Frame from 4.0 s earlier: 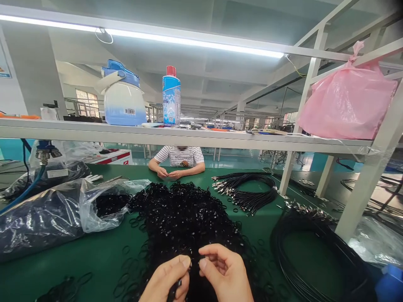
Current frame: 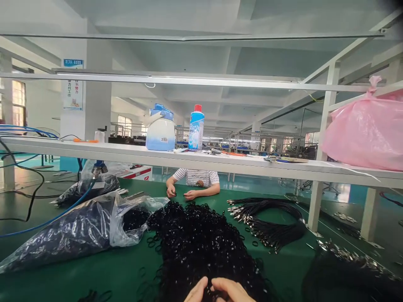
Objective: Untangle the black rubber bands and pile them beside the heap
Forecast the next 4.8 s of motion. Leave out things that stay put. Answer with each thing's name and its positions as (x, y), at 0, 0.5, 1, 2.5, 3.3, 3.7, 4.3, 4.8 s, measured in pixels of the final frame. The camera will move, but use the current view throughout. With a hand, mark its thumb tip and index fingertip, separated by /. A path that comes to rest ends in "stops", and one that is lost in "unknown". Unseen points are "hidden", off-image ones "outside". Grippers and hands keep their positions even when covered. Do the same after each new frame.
small bunch of black rubber bands: hidden hidden (186, 283) (206, 292) (207, 297) (208, 297) (210, 293) (212, 291)

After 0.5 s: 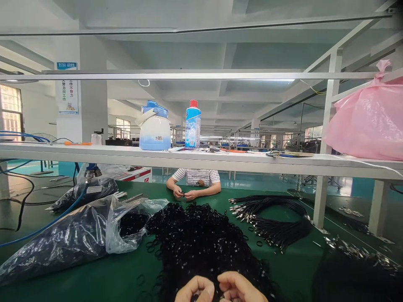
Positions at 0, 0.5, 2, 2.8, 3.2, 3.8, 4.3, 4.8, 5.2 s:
small bunch of black rubber bands: hidden (186, 296) outside outside outside outside outside outside outside

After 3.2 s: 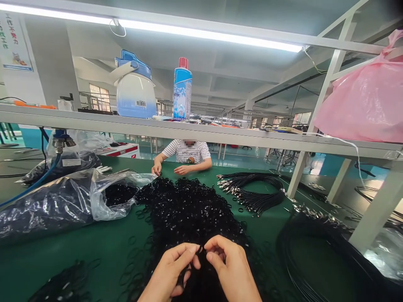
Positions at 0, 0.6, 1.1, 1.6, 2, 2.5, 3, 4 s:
small bunch of black rubber bands: (193, 261) (195, 257) (197, 255) (198, 256) (185, 262) (183, 265) (191, 258) (193, 256)
left hand: (200, 245)/(201, 259) (201, 249)/(199, 247) (199, 251)/(199, 249) (206, 255)/(201, 268) (196, 243)/(190, 257) (193, 242)/(193, 255) (199, 255)/(191, 258) (197, 246)/(203, 255)
right hand: (213, 254)/(203, 254) (204, 255)/(201, 262) (209, 253)/(206, 261) (210, 252)/(207, 264) (220, 245)/(217, 254) (193, 284)/(193, 275) (205, 263)/(202, 260) (203, 262)/(198, 262)

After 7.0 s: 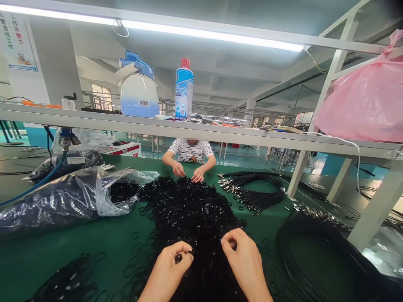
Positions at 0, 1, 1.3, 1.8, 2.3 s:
small bunch of black rubber bands: (184, 257) (195, 256) (192, 251) (191, 255) (190, 256)
left hand: (195, 252)/(195, 260) (199, 243)/(203, 251) (199, 244)/(191, 250) (203, 249)/(197, 261) (198, 241)/(195, 257)
right hand: (229, 240)/(225, 246) (209, 251)/(203, 256) (210, 245)/(204, 249) (214, 238)/(210, 250) (207, 257)/(200, 254)

